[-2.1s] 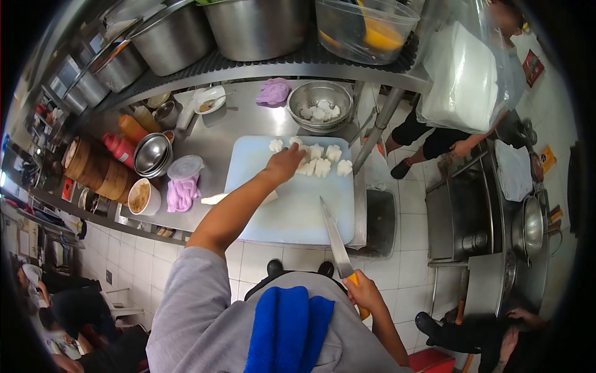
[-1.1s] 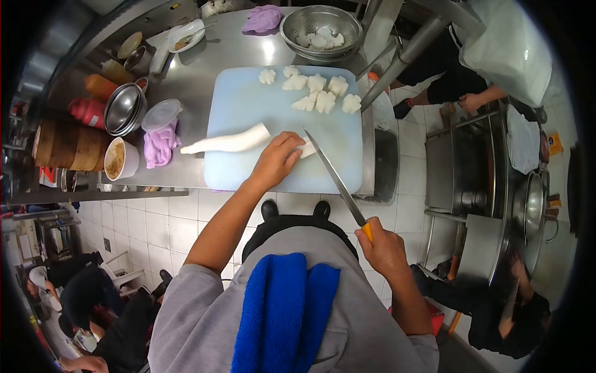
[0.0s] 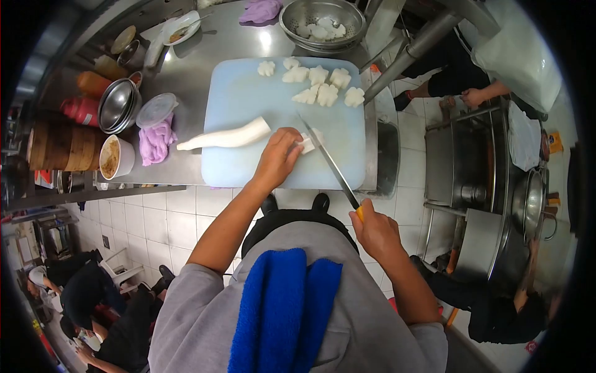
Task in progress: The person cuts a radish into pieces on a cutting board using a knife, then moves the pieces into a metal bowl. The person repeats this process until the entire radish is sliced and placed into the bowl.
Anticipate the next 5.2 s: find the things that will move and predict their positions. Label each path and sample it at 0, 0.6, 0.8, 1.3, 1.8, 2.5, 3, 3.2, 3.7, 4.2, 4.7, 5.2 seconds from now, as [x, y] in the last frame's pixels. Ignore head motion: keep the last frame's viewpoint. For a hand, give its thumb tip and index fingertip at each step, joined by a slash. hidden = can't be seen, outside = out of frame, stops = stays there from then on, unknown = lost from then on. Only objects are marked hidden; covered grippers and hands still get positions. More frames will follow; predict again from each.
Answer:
knife with orange handle: [338, 175] [341, 190] [334, 183] [338, 194] [333, 189] [353, 200] [352, 181] [365, 144] [353, 195] [348, 192] [340, 182] [343, 189]
star-shaped radish piece: [306, 143] [304, 147] [307, 143] [310, 140] [310, 140] [320, 138] [318, 105] [326, 29] hidden hidden hidden hidden
tapered carved radish piece: [305, 95] [305, 95] [305, 95] [305, 95] [305, 95] [305, 95] [305, 95] [305, 95] [310, 94] [310, 142] [311, 150] [310, 151]
left hand: [299, 148]/[300, 140] [301, 148]/[302, 140] [301, 149]/[301, 141] [299, 148]/[297, 142] [299, 148]/[297, 142] [312, 156]/[319, 126] [318, 119]/[314, 94] [326, 42]/[316, 18] [302, 100]/[317, 85] [307, 151]/[299, 134] [301, 154]/[305, 142] [305, 153]/[306, 143]
right hand: [352, 216]/[365, 212] [360, 234]/[372, 231] [347, 218]/[358, 215] [357, 239]/[371, 236] [349, 231]/[362, 229] [358, 226]/[359, 232] [354, 198]/[363, 204] [367, 167]/[375, 173] [357, 224]/[362, 230] [352, 219]/[359, 222] [350, 217]/[363, 215] [364, 236]/[377, 235]

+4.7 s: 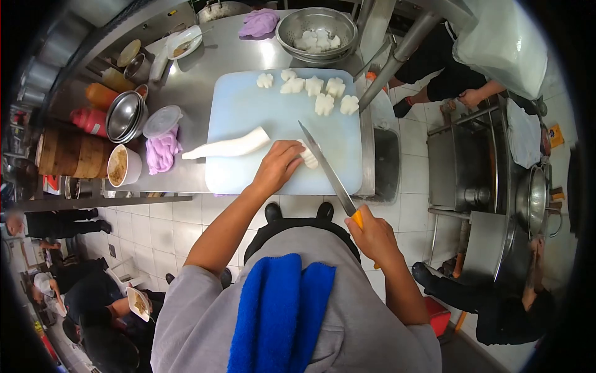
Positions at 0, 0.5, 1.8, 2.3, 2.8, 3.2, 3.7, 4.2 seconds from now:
knife with orange handle: [337, 186] [340, 193] [331, 173] [339, 193] [329, 182] [338, 180] [348, 208] [350, 213]
left hand: [299, 161]/[303, 149] [303, 160]/[303, 150] [302, 160]/[299, 152] [302, 159]/[300, 151] [302, 158]/[300, 152] [296, 163]/[298, 151] [304, 159]/[316, 138] [304, 169]/[309, 148]
right hand: [347, 220]/[361, 218] [361, 238]/[374, 237] [348, 212]/[361, 207] [361, 237]/[373, 233] [351, 225]/[363, 220] [346, 208]/[357, 205] [352, 233]/[352, 238] [358, 234]/[362, 238]

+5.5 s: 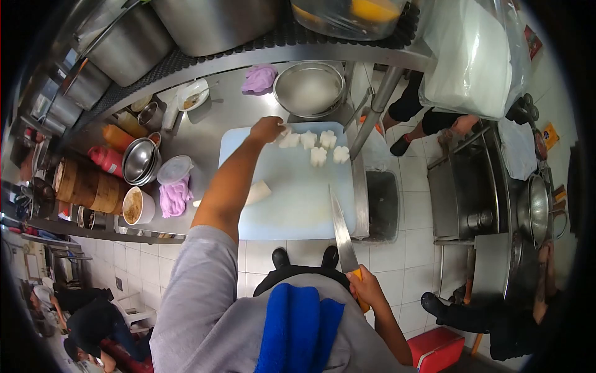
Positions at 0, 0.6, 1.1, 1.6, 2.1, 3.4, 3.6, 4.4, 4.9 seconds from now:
knife with orange handle: [346, 247] [345, 244] [345, 243] [345, 241] [344, 239] [344, 233] stops
flower-shaped radish piece: hidden [264, 143] [278, 141] [258, 174] [258, 174] [270, 155] [284, 163] [297, 186] [300, 191]
left hand: [284, 131]/[281, 124] [267, 151]/[264, 142] [273, 140]/[279, 130] [273, 133]/[274, 128] [281, 138]/[279, 128] [271, 165]/[273, 146] [276, 170]/[280, 152] [298, 196]/[297, 177] [288, 188]/[297, 181]
right hand: [348, 274]/[353, 279] [349, 270]/[356, 274] [350, 269]/[354, 273] [348, 268]/[351, 271] [347, 267]/[352, 269] [345, 260]/[347, 263] stops

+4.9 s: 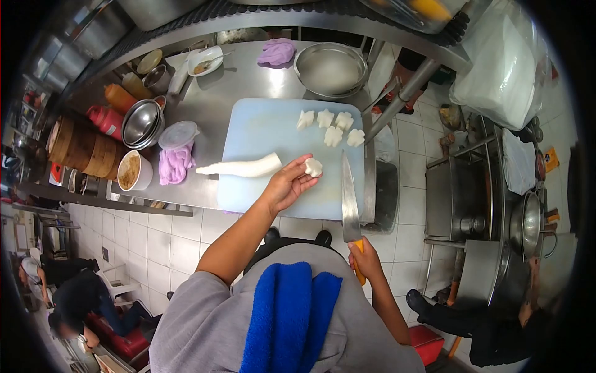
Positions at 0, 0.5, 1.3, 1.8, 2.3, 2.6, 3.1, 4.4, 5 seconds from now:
knife with orange handle: [351, 217] [351, 217] [351, 219] [350, 218] [341, 208] [339, 213] [337, 213] [334, 218] [322, 201]
carved radish chunk: [305, 119] [305, 119] [308, 114] [314, 178] [312, 184] [313, 187] [313, 187] [314, 182] [313, 181]
left hand: [303, 163]/[311, 157] [295, 162]/[305, 164] [307, 121]/[307, 105] [306, 187]/[311, 177] [306, 190]/[307, 180] [306, 187]/[310, 179] [306, 187]/[309, 178] [305, 188]/[305, 182] [305, 188]/[306, 182]
right hand: [350, 243]/[350, 248] [349, 243]/[351, 247] [348, 244]/[349, 249] [350, 244]/[353, 249] [355, 245]/[365, 241] [358, 254]/[369, 250] [357, 254]/[368, 252] [352, 259]/[364, 258] [336, 236]/[347, 235]

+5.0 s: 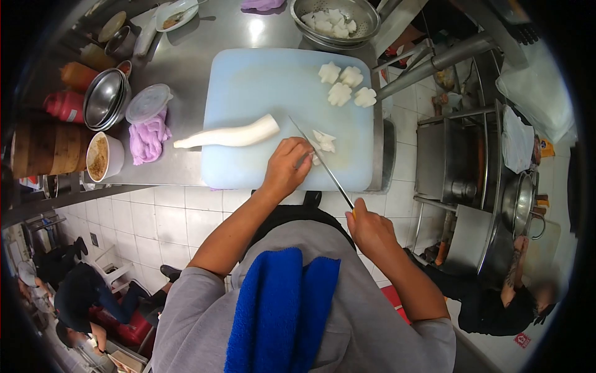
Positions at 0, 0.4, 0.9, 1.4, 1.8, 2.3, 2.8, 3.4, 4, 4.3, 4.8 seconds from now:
knife with orange handle: [330, 173] [352, 176] [347, 203] [381, 134] [377, 203] [364, 203] [356, 195] [355, 184] [345, 167] [335, 158] [347, 178]
carved radish chunk: [319, 149] [318, 147] [331, 146] [360, 23] hidden hidden hidden hidden hidden hidden hidden
flower-shaped radish chunk: [340, 94] [340, 94] [340, 94] [340, 94] [344, 93] [330, 94] [315, 134] stops
left hand: [309, 158]/[311, 151] [301, 166]/[311, 144] [320, 156]/[334, 131] [351, 29]/[354, 8] [343, 102]/[356, 87] [324, 113]/[335, 99] [316, 144]/[314, 128] [315, 144]/[318, 130] [314, 144]/[317, 129] [313, 144]/[314, 132] [311, 145]/[312, 133]
right hand: [347, 214]/[359, 212] [361, 210]/[368, 211] [353, 224]/[353, 229] [381, 157]/[384, 163] [377, 229]/[378, 236] [366, 232]/[369, 236] [362, 226]/[372, 222] [371, 230]/[384, 227] [362, 210]/[372, 206] [349, 199]/[359, 196] [365, 229]/[378, 227]

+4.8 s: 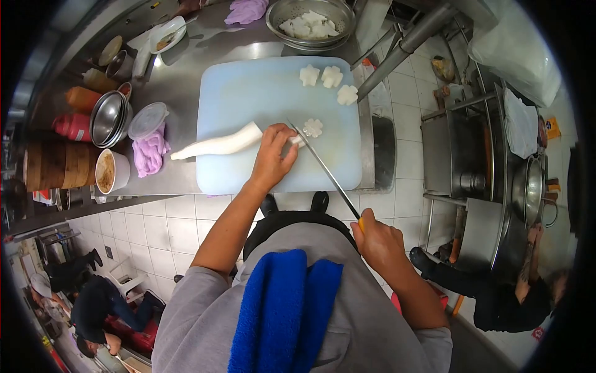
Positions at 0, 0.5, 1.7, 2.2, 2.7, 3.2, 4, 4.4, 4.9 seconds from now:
knife with orange handle: [331, 176] [319, 163] [329, 184] [320, 172] [315, 164] [345, 199] [359, 181] [356, 192] [345, 192]
flower-shaped radish chunk: [300, 138] [301, 134] [301, 133] [303, 131] [303, 133] [314, 129] hidden hidden hidden
star-shaped radish chunk: [309, 76] [309, 76] [309, 76] [309, 76] [309, 76] [309, 76] [309, 76] [310, 70] [289, 139]
left hand: [295, 147]/[294, 136] [295, 147]/[294, 134] [294, 147]/[290, 137] [293, 147]/[290, 136] [295, 148]/[291, 134] [314, 143]/[314, 114] [314, 62]/[309, 51] [306, 83]/[313, 71] [290, 146]/[285, 133]
right hand: [353, 226]/[366, 224] [339, 205]/[351, 202] [353, 235]/[367, 233] [342, 218]/[355, 216] [332, 200]/[344, 195] [346, 215]/[348, 220] [359, 206]/[363, 212] [357, 221]/[359, 225] [350, 218]/[361, 221]

